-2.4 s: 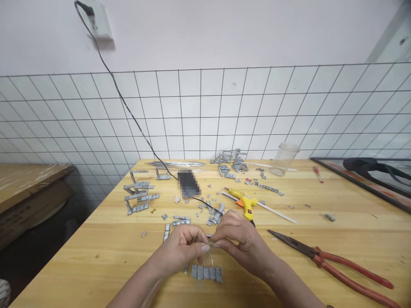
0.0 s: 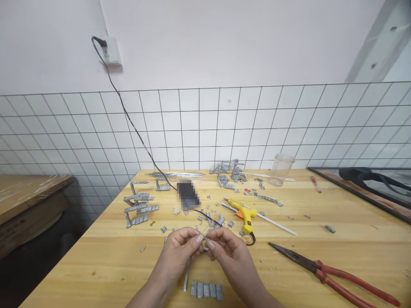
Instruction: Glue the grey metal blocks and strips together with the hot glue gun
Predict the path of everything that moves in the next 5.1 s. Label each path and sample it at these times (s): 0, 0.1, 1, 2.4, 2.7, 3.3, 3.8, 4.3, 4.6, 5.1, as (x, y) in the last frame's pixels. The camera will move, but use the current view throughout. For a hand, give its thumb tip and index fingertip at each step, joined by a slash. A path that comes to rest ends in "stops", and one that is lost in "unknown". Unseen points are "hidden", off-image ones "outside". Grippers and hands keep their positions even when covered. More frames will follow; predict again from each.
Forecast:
thin silver metal strip: (204, 237) (205, 236) (207, 238) (212, 251) (210, 250) (209, 250) (211, 251) (211, 251) (212, 249) (210, 246)
left hand: (205, 235)/(204, 244) (205, 236)/(204, 243) (207, 239)/(205, 250) (216, 254)/(207, 266) (212, 249)/(206, 261) (210, 247)/(204, 258) (211, 247)/(205, 261) (213, 248)/(206, 261) (213, 247)/(206, 261) (211, 244)/(203, 258)
right hand: (208, 240)/(207, 242) (208, 241)/(208, 245) (215, 240)/(212, 238) (214, 248)/(222, 259) (213, 248)/(216, 257) (218, 251)/(208, 257) (214, 246)/(216, 259) (213, 246)/(218, 255) (212, 244)/(218, 250) (212, 245)/(218, 255)

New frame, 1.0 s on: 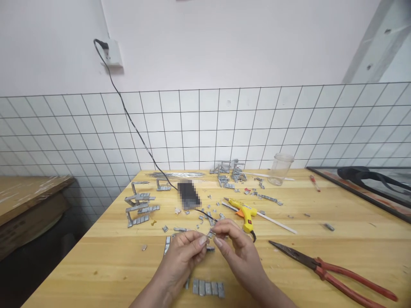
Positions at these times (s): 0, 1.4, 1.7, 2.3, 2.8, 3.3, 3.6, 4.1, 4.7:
thin silver metal strip: (209, 236) (213, 249) stops
left hand: (208, 236)/(207, 248) (217, 251)/(209, 264) (214, 246)/(207, 259) (211, 245)/(205, 256) (213, 245)/(207, 258) (214, 246)/(208, 259) (215, 245)/(207, 258) (212, 242)/(204, 256) (211, 244)/(208, 260)
right hand: (216, 238)/(213, 236) (216, 245)/(223, 256) (215, 246)/(218, 255) (219, 249)/(210, 255) (215, 244)/(217, 257) (214, 244)/(219, 253) (213, 242)/(219, 248) (213, 243)/(219, 253) (212, 241)/(224, 254)

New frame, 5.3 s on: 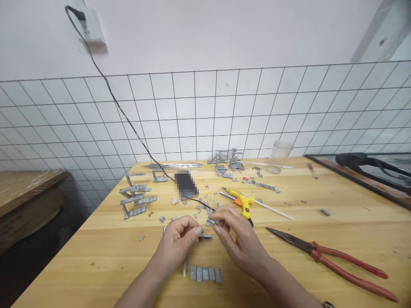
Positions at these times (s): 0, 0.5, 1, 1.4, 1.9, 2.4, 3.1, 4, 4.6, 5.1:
thin silver metal strip: (200, 228) (206, 235) (207, 235) (207, 234) (206, 239) (202, 238) (205, 242) (207, 235) (205, 235) (210, 228)
left hand: (203, 227)/(196, 237) (206, 232)/(197, 244) (205, 232)/(202, 247) (203, 234)/(204, 244) (209, 231)/(202, 240) (205, 230)/(199, 241) (207, 231)/(197, 242) (203, 231)/(201, 245) (213, 237)/(207, 248) (210, 232)/(211, 232)
right hand: (216, 228)/(210, 222) (213, 234)/(206, 237) (211, 232)/(212, 242) (207, 230)/(211, 239) (210, 225)/(208, 223) (215, 232)/(201, 226) (211, 232)/(204, 231) (213, 232)/(213, 244) (206, 233)/(208, 237) (208, 220)/(212, 227)

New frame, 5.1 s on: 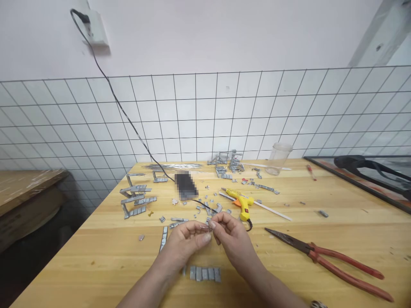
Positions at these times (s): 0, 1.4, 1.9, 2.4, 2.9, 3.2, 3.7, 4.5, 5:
thin silver metal strip: (209, 228) (207, 229) (208, 231) (205, 230) (204, 236) (205, 235) (207, 231) stops
left hand: (210, 232)/(211, 232) (205, 225)/(203, 240) (206, 227)/(200, 243) (204, 227)/(196, 243) (205, 229)/(202, 242) (205, 229)/(199, 244) (204, 226)/(201, 245) (213, 233)/(206, 239) (210, 230)/(204, 233)
right hand: (207, 220)/(212, 227) (210, 223)/(213, 231) (211, 226)/(212, 235) (211, 230)/(210, 238) (213, 242)/(201, 247) (215, 237)/(205, 244) (216, 233)/(211, 240) stops

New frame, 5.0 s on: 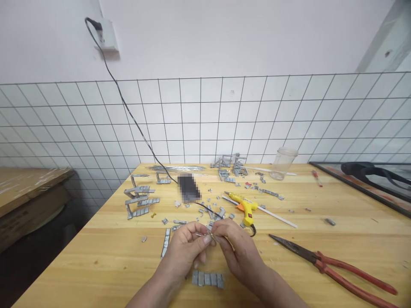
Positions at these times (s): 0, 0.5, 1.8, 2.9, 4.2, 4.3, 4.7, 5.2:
left hand: (214, 234)/(208, 237) (211, 229)/(207, 239) (208, 230)/(202, 239) (211, 230)/(209, 243) (211, 235)/(209, 243) (210, 231)/(205, 240) (207, 230)/(203, 237) (210, 234)/(204, 243)
right hand: (219, 236)/(214, 244) (219, 236)/(214, 245) (215, 235)/(208, 242) (215, 238)/(215, 250) (211, 237)/(219, 246) (212, 233)/(216, 240) (216, 237)/(209, 238) (218, 239)/(212, 246)

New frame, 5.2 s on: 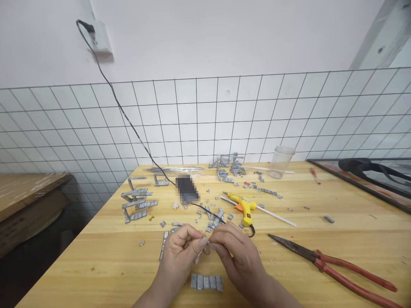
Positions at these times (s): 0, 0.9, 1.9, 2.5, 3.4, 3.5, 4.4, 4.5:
thin silver metal strip: (205, 242) (203, 244) (206, 247) (208, 241) (209, 245) (209, 245) (214, 239) (213, 240)
left hand: (207, 237)/(202, 247) (203, 229)/(199, 239) (206, 234)/(201, 244) (208, 241)/(205, 251) (212, 237)/(208, 245) (213, 240)/(208, 245) (215, 249)/(217, 238) (214, 243)/(216, 239)
right hand: (216, 241)/(209, 249) (215, 234)/(211, 224) (215, 238)/(207, 241) (210, 240)/(210, 251) (208, 232)/(210, 238) stops

